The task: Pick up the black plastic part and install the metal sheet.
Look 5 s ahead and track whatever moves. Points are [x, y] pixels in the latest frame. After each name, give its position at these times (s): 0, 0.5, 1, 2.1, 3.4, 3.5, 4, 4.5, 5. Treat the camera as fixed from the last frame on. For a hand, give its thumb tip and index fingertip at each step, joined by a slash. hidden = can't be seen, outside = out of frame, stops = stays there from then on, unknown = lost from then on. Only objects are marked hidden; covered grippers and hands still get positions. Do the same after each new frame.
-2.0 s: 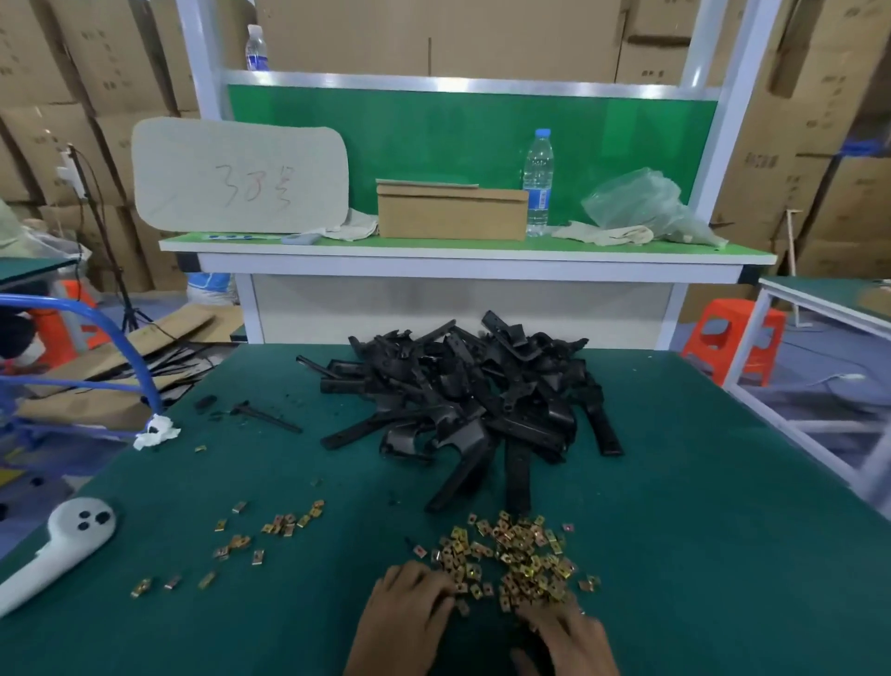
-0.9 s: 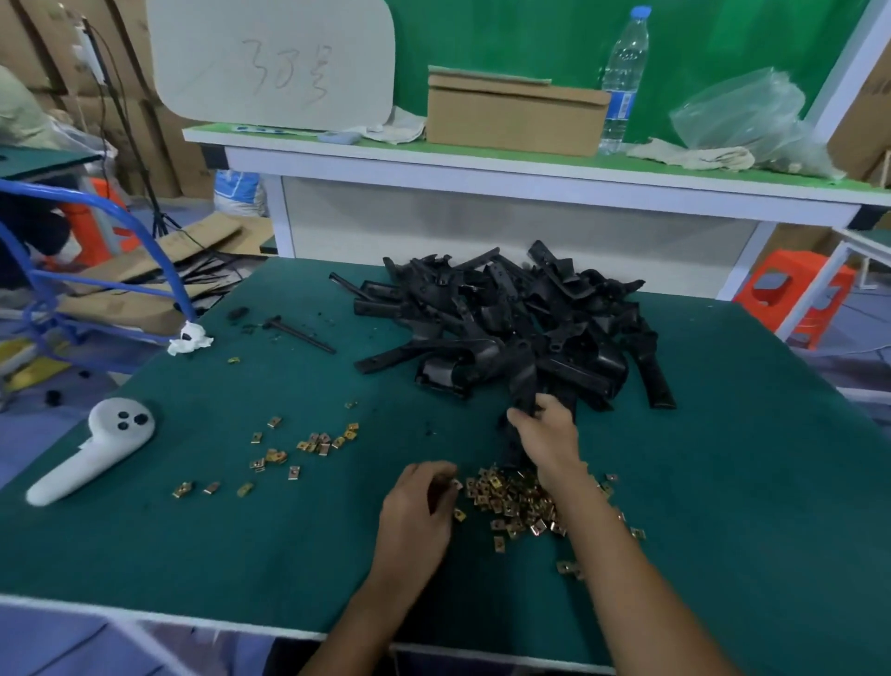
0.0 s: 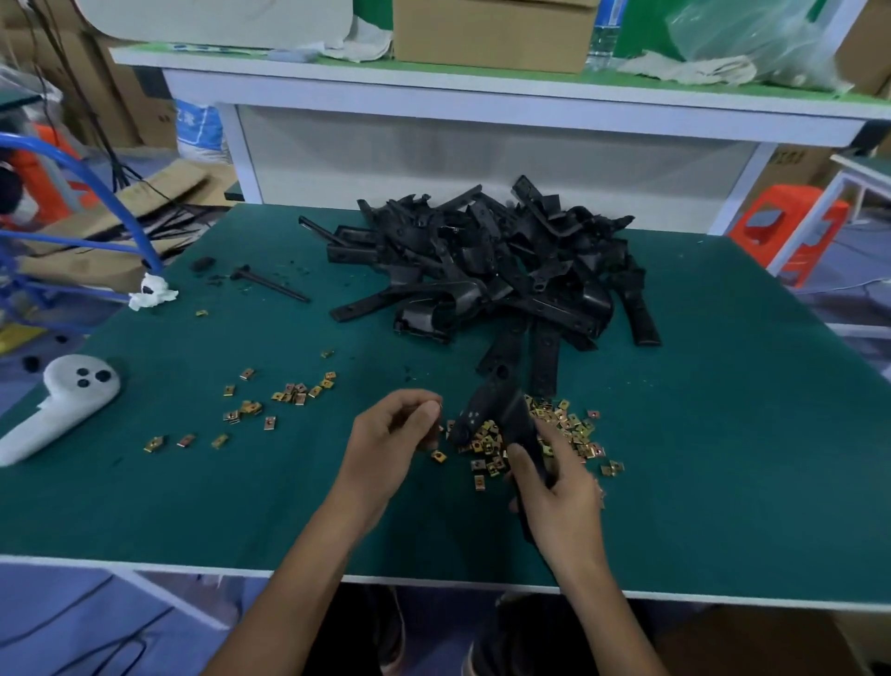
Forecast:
black angled plastic part: [515, 425] [512, 429] [507, 430] [529, 419] [505, 427] [505, 428] [496, 434] [525, 427] [739, 620]
small brass metal clip: [440, 424] [456, 417] [457, 424] [486, 411] [460, 433] [461, 434] [452, 447] hidden hidden
small brass metal clip: hidden hidden hidden hidden [469, 388] [472, 388] [480, 389] [489, 389] [722, 518]
left hand: [430, 406]/[440, 405] [451, 423]/[455, 396] [450, 421]/[453, 404] [466, 420]/[466, 407] [479, 383]/[470, 384] [479, 385]/[472, 384] [485, 403]/[470, 391] [506, 404]/[486, 393] [754, 560]/[730, 516]
right hand: [515, 444]/[527, 413] [511, 449]/[523, 413] [506, 453]/[513, 418] [527, 447]/[549, 412] [509, 455]/[514, 420] [506, 458]/[510, 421] [497, 465]/[501, 418] [512, 455]/[529, 410] outside/[668, 662]

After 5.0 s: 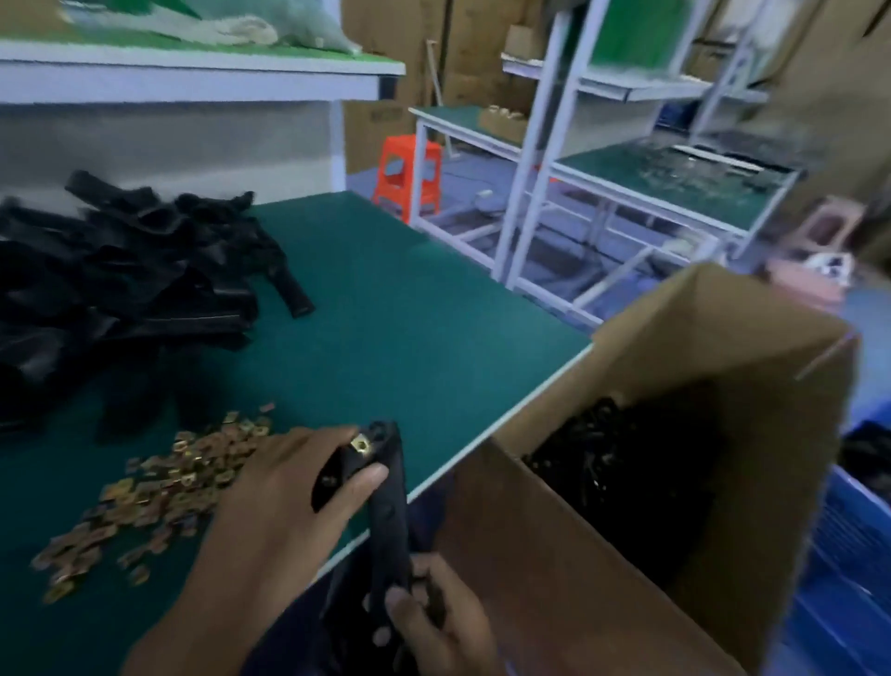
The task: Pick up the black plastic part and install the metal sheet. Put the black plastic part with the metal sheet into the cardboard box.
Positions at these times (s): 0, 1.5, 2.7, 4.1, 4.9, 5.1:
black angled plastic part: [132, 394] [42, 350] [167, 469] [95, 547] [84, 564] [85, 563]
left hand: [375, 470]/[362, 441] outside [90, 461]/[97, 468] outside outside outside
right hand: [384, 597]/[381, 585] [230, 502]/[205, 502] [164, 506]/[153, 501] [135, 544]/[111, 548] [122, 553]/[103, 557] [131, 551]/[107, 559]

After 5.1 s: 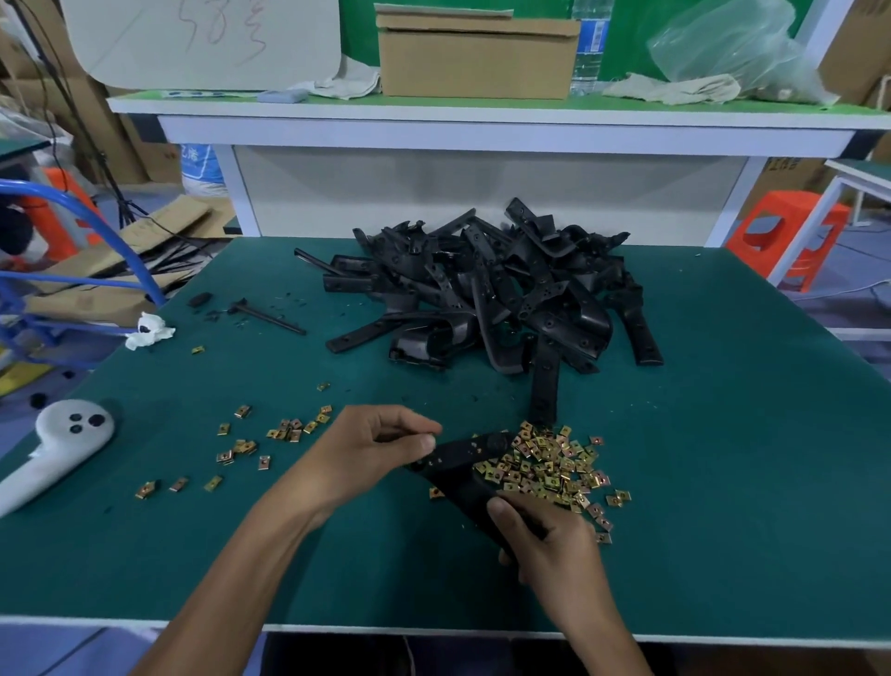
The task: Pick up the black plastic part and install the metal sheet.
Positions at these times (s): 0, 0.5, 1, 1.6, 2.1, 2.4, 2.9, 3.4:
black angled plastic part: [471, 491] [471, 491] [485, 476] [526, 450] [504, 459] [499, 462] [492, 471] [475, 485]
small brass metal clip: [437, 440] [448, 438] [459, 435] [526, 400] [491, 415] [486, 417] [468, 426] [441, 446]
left hand: [431, 441]/[441, 434] [429, 441]/[442, 432] [464, 450]/[466, 418] [479, 441]/[479, 439] [461, 440]/[463, 442] [465, 445]/[470, 435] [439, 431]/[450, 416] [456, 416]/[463, 402]
right hand: [496, 502]/[484, 498] [500, 505]/[485, 503] [513, 492]/[496, 495] [543, 482]/[533, 499] [507, 495]/[514, 498] [504, 498]/[511, 500] [497, 503]/[506, 507] [482, 517]/[493, 511]

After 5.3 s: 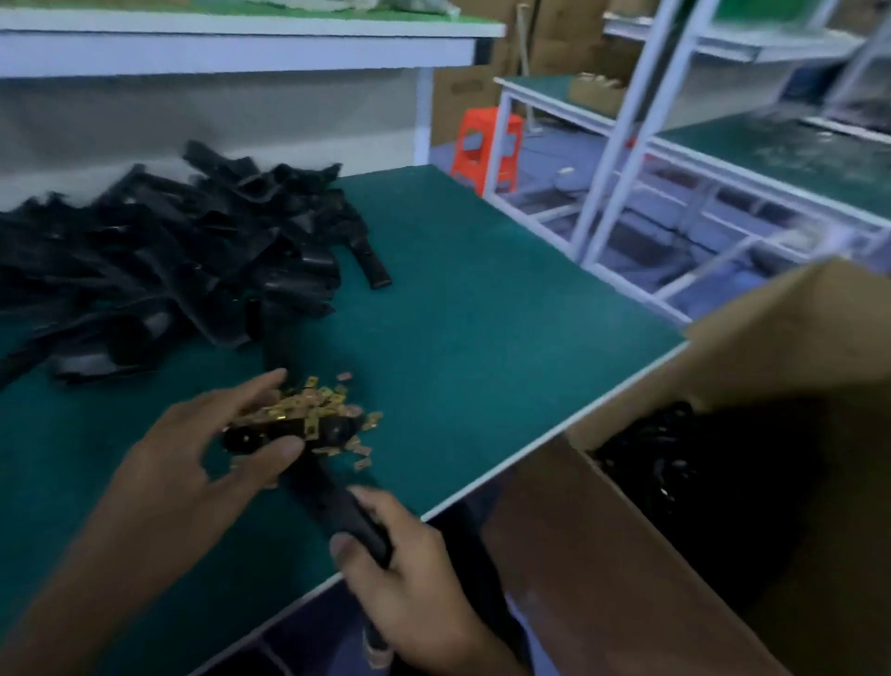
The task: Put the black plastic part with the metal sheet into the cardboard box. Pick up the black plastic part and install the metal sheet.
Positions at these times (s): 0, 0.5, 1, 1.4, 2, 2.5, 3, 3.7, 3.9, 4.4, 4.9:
black angled plastic part: [281, 339] [281, 339] [281, 339] [278, 319] [361, 362] [292, 402] [231, 429] [218, 447] [214, 452] [242, 427] [255, 427]
small brass metal clip: hidden hidden hidden hidden hidden hidden [129, 456] [130, 467] [142, 465] [168, 462] [193, 459]
left hand: [285, 446]/[272, 379] [219, 416]/[219, 391] [194, 357]/[199, 357] [263, 324]/[262, 336] [302, 397]/[305, 375] [216, 412]/[222, 409] [111, 465]/[124, 446] [120, 475]/[151, 478] [145, 475]/[173, 497] [151, 440]/[176, 468] [183, 468]/[183, 457]
right hand: [338, 537]/[339, 492] [565, 446]/[588, 424] [313, 455]/[303, 439] [319, 450]/[308, 440] [369, 408]/[354, 387] [303, 454]/[315, 415] [256, 470]/[267, 432] [246, 487]/[247, 455] [246, 490]/[243, 456] [271, 467]/[277, 440] [281, 464]/[281, 436]

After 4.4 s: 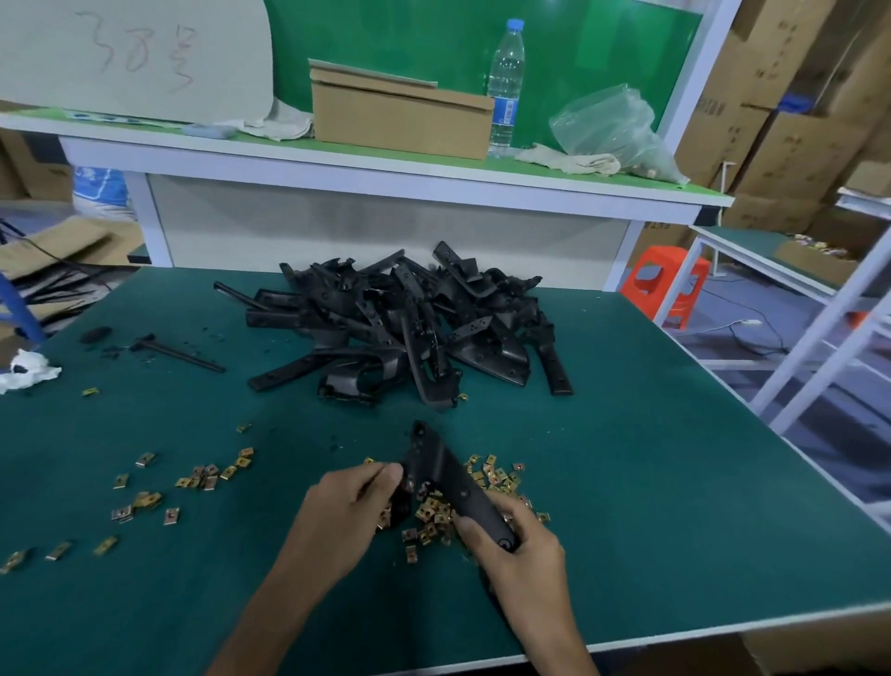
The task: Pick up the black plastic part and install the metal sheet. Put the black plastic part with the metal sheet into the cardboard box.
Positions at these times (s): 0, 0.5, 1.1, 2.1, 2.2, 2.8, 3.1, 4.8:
black angled plastic part: [455, 481] [457, 483] [430, 491] [415, 500] [414, 500] [411, 510] [410, 520] hidden
small brass metal clip: [392, 484] [405, 489] [377, 506] [367, 521] [366, 523] [364, 536] [363, 544] hidden
small brass metal clip: hidden hidden hidden [355, 479] [358, 480] [357, 494] [357, 501] hidden
left hand: [397, 464]/[406, 493] [388, 492]/[387, 482] [340, 472]/[340, 452] [346, 479]/[354, 476] [350, 482]/[358, 477] [348, 493]/[340, 455] [350, 501]/[339, 464] unknown
right hand: [460, 524]/[472, 502] [463, 524]/[476, 501] [441, 531]/[453, 516] [432, 544]/[440, 522] [432, 545]/[438, 520] [431, 541]/[432, 518] [430, 549]/[423, 528] unknown

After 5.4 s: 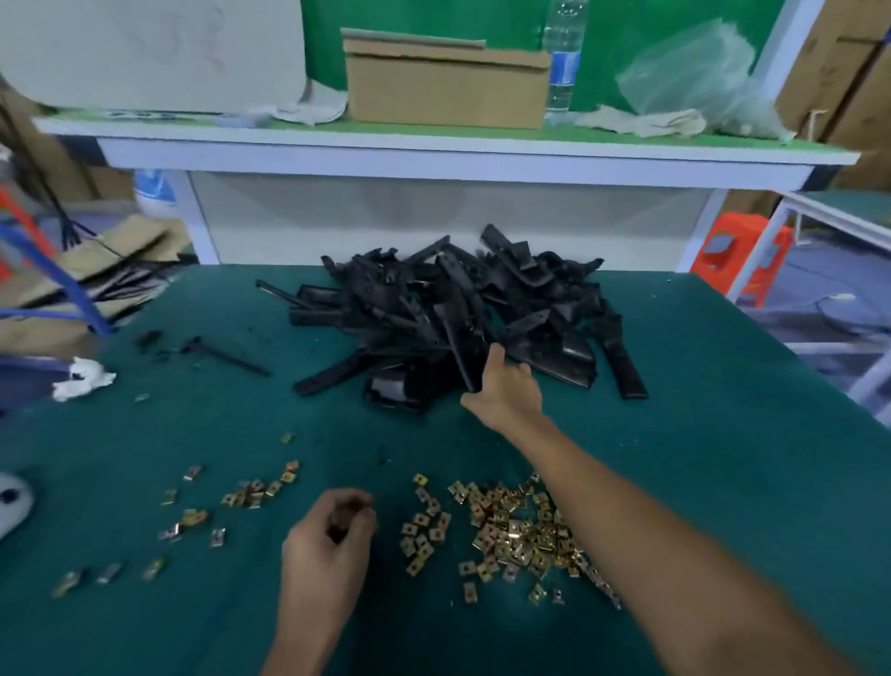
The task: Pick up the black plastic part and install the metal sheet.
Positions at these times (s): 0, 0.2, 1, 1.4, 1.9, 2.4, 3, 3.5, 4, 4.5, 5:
black angled plastic part: [471, 355] [508, 356] [592, 419] [580, 396] [586, 376] [559, 402] [597, 497] [555, 505] [510, 525] [502, 531] [495, 536]
small brass metal clip: [520, 406] [520, 406] [520, 406] [520, 406] [520, 406] [520, 406] hidden hidden [412, 533] [424, 535] [421, 539]
left hand: [365, 509]/[372, 505] [364, 508]/[372, 503] [384, 500]/[392, 479] [418, 477]/[413, 482] [407, 480]/[407, 484] [404, 471]/[410, 470] [507, 418]/[510, 407] [424, 454]/[432, 465] [402, 532]/[419, 525] [420, 535]/[427, 514] [421, 540]/[418, 523]
right hand: [462, 394]/[496, 344] [514, 385]/[525, 350] [541, 433]/[556, 444] [573, 436]/[614, 418] [593, 401]/[604, 403] [589, 420]/[582, 427] [595, 543]/[605, 546] [568, 562]/[572, 545] [529, 576]/[525, 575] [524, 577]/[519, 584] [517, 578]/[514, 583]

